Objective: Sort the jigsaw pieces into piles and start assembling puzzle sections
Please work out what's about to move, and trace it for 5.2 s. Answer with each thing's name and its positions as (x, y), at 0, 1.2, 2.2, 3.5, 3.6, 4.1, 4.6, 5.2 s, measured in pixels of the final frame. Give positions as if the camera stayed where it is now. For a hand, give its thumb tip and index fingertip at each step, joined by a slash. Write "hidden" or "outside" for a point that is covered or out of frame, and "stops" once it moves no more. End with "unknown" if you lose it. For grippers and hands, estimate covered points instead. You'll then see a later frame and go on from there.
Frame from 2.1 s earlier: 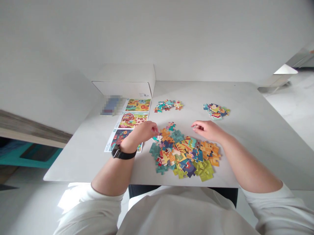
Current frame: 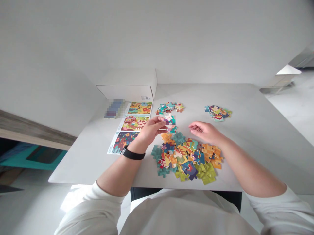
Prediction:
teal, white and purple jigsaw piece: (170, 120) (208, 109) stops
orange and teal jigsaw piece: (166, 137) (166, 137) (162, 136) (179, 133) (176, 123) (161, 109) stops
turquoise and pink jigsaw piece: (173, 129) (173, 129) (173, 129) (173, 129) (173, 129) (173, 129) (173, 128) (170, 114)
left hand: (168, 123)/(163, 122) (165, 128)/(164, 125) (159, 138)/(159, 132) (179, 133)/(175, 135) (172, 123)/(168, 126) (162, 104)/(157, 109) (171, 132)/(170, 127) (168, 117)/(164, 118)
right hand: (191, 132)/(188, 130) (207, 121)/(210, 126) (196, 129)/(196, 131) (187, 132)/(188, 135) (188, 130)/(187, 131) stops

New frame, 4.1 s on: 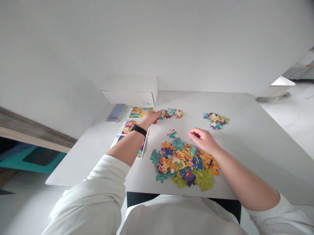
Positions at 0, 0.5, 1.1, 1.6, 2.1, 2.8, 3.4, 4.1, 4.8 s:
turquoise and pink jigsaw piece: (172, 134) (172, 134) (170, 120) (187, 128) (184, 133) (164, 109) (165, 112) stops
dark blue jigsaw piece: hidden hidden hidden hidden hidden (166, 145) (166, 145) (167, 146) (170, 128)
left hand: (163, 110)/(157, 115) (170, 137)/(169, 132) (168, 123)/(164, 123) (180, 135)/(176, 136) (178, 133)/(173, 135) (164, 111)/(161, 114) (168, 133)/(168, 133) (167, 147)/(165, 145) (170, 133)/(164, 133)
right hand: (189, 135)/(188, 137) (189, 135)/(188, 137) (188, 136)/(187, 135) (190, 131)/(192, 136) (188, 135)/(190, 140) (188, 135)/(186, 136) (186, 140)/(184, 141) (186, 140)/(185, 142) (184, 140)/(182, 140)

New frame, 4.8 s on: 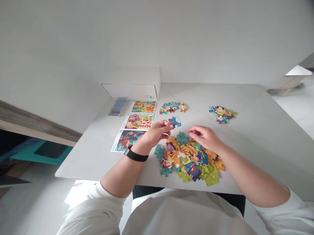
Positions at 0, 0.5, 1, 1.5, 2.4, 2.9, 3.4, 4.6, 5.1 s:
dark blue jigsaw piece: (175, 122) (183, 132) (170, 113) stops
purple jigsaw piece with rings: hidden hidden (170, 146) (170, 146) (183, 128) (186, 135) (186, 127) (226, 114) (224, 116)
left hand: (175, 127)/(168, 127) (181, 132)/(177, 134) (171, 115)/(167, 116) (172, 135)/(171, 133) (180, 130)/(175, 130) (184, 132)/(181, 134) (183, 130)/(178, 131) stops
right hand: (189, 134)/(187, 134) (188, 134)/(189, 137) (192, 131)/(190, 132) (191, 132)/(189, 134) (188, 134)/(187, 135) (188, 133)/(191, 139) (189, 133)/(190, 137) (229, 109)/(229, 115) (225, 115)/(227, 119)

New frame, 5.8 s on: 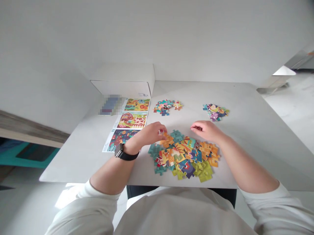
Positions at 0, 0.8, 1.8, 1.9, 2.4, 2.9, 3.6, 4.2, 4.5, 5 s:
reddish brown jigsaw piece: (163, 135) (183, 128) (162, 112) stops
blue and orange jigsaw piece: hidden hidden (168, 140) (168, 140) (167, 138) (177, 136) (180, 131) (165, 109) stops
left hand: (166, 138)/(165, 135) (175, 128)/(174, 126) (160, 116)/(157, 111) (162, 120)/(161, 116) (167, 136)/(168, 135) (174, 135)/(177, 136) (177, 132)/(173, 133) (171, 108)/(167, 109) (167, 135)/(165, 129) (168, 141)/(164, 139)
right hand: (192, 129)/(191, 131) (186, 129)/(187, 133) (184, 131)/(184, 134) (185, 131)/(184, 134) (185, 132)/(184, 134) (183, 135)/(182, 136) (184, 131)/(184, 131) (188, 126)/(187, 124) (187, 127)/(186, 127) (185, 130)/(184, 131)

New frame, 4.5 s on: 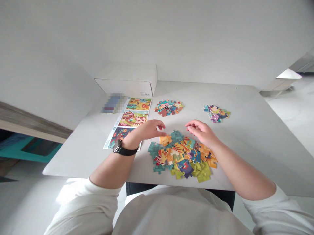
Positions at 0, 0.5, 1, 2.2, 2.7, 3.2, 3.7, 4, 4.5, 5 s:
pink flower jigsaw piece: (166, 139) (166, 139) (180, 131) (167, 116) (166, 109) stops
teal and purple floral jigsaw piece: hidden hidden hidden (164, 139) (164, 139) (163, 139) (182, 137) (176, 137) (209, 110) (216, 113)
left hand: (167, 135)/(165, 129) (167, 141)/(164, 138) (174, 132)/(176, 132) (167, 116)/(164, 119) (165, 113)/(164, 112) (163, 138)/(161, 135) (176, 134)/(176, 137) (173, 130)/(175, 130) (165, 124)/(165, 122) (166, 128)/(166, 127)
right hand: (187, 128)/(186, 127) (185, 130)/(184, 131) (185, 132)/(185, 133) (187, 128)/(184, 128) (188, 127)/(185, 128) (186, 129)/(184, 130) (184, 132)/(183, 135) (182, 138)/(180, 134) (209, 112)/(212, 113) (221, 114)/(222, 115)

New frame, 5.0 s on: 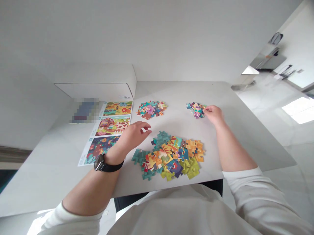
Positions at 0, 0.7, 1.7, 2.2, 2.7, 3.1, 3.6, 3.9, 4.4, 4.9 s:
red, yellow and white jigsaw piece: hidden (160, 131) (164, 127) (155, 119) (148, 110) (144, 111) stops
green and brown jigsaw piece: hidden hidden hidden (156, 143) (156, 143) (156, 143) (157, 142) (159, 135) (166, 127) (166, 127)
left hand: (151, 131)/(150, 129) (158, 133)/(154, 134) (158, 127)/(154, 132) (151, 119)/(146, 122) (153, 105)/(148, 108) (145, 113)/(144, 114) (161, 144)/(158, 141) (155, 135)/(154, 135) (157, 131)/(157, 130) (160, 128)/(157, 132)
right hand: (202, 110)/(203, 111) (175, 127)/(176, 130) (172, 127)/(175, 131) (174, 124)/(174, 128) (173, 126)/(174, 128) (173, 127)/(174, 129) (171, 133)/(170, 133) (170, 132)/(170, 134) (170, 128)/(174, 132) (170, 128)/(172, 132)

